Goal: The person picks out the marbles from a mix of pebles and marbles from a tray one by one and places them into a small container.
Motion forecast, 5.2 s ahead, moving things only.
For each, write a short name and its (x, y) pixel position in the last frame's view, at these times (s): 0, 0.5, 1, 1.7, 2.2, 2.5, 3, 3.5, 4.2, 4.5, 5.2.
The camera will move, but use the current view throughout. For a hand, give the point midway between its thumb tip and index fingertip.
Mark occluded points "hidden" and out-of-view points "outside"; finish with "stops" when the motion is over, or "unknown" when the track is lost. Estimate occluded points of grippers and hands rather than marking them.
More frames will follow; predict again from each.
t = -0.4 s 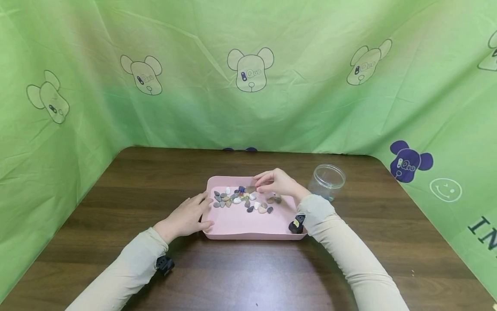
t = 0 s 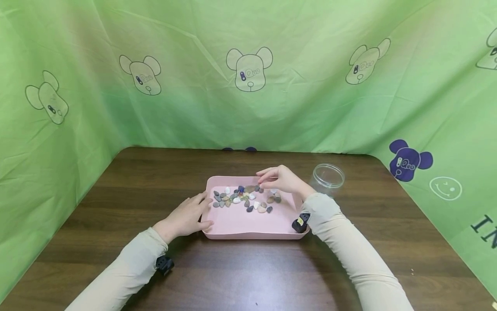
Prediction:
dark glass marble: (259, 185) (263, 181) (268, 178) (277, 175) (288, 172) (296, 173) (306, 171) (315, 170) (324, 171) (326, 171) hidden
right hand: (273, 184) (276, 180) (281, 177) (291, 174) (302, 171) (308, 171) (319, 170) (329, 170) (337, 170) (340, 171) (346, 171)

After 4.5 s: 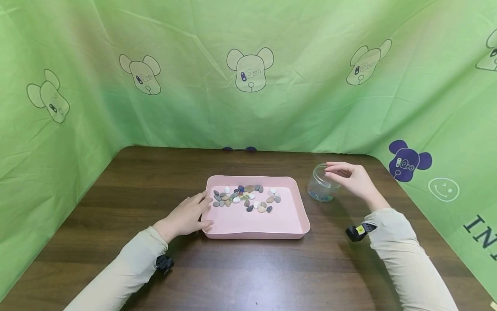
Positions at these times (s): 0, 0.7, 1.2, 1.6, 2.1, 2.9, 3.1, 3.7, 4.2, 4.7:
right hand: (340, 172) (346, 173) (350, 172) (351, 173) (353, 172) (344, 162) (336, 161) (306, 161) (288, 165) (275, 167)

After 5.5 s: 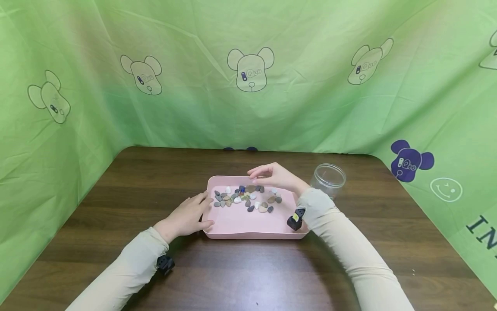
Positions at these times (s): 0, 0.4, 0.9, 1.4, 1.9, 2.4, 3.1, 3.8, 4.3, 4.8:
pale green glass marble: (247, 197) (247, 197) (247, 197) (247, 197) (247, 197) (247, 196) (247, 190) (253, 184) (259, 181) (265, 179)
right hand: (264, 181) (263, 187) (261, 194) (260, 196) (260, 197) (260, 197) (261, 190) (267, 184) (272, 180) (279, 178)

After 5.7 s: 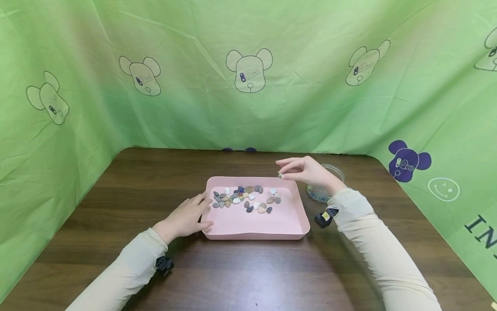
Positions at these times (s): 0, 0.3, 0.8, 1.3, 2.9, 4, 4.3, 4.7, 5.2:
pale green glass marble: (280, 176) (287, 175) (295, 175) (304, 174) (322, 173) (322, 173) hidden hidden hidden
right hand: (293, 176) (300, 174) (308, 174) (318, 173) (337, 173) (336, 173) (334, 174) (333, 173) (321, 170)

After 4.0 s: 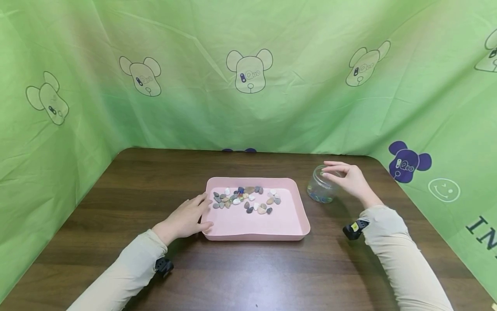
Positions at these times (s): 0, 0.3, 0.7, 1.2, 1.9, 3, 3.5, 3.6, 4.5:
right hand: (336, 174) (334, 174) (333, 173) (321, 171) (297, 172) (271, 180) (264, 186) (263, 187) (255, 197)

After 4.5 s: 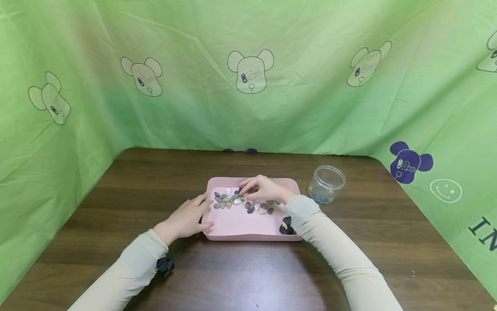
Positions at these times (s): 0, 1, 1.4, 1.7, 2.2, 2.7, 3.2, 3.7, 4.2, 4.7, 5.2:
green glass marble: (241, 198) (241, 198) (241, 196) (244, 191) (251, 186) (256, 184) (262, 183) (268, 180) (277, 177) (284, 178) (292, 177)
right hand: (255, 197) (255, 199) (255, 196) (258, 191) (265, 185) (270, 182) (275, 181) (282, 180) (290, 177) (297, 177) (306, 177)

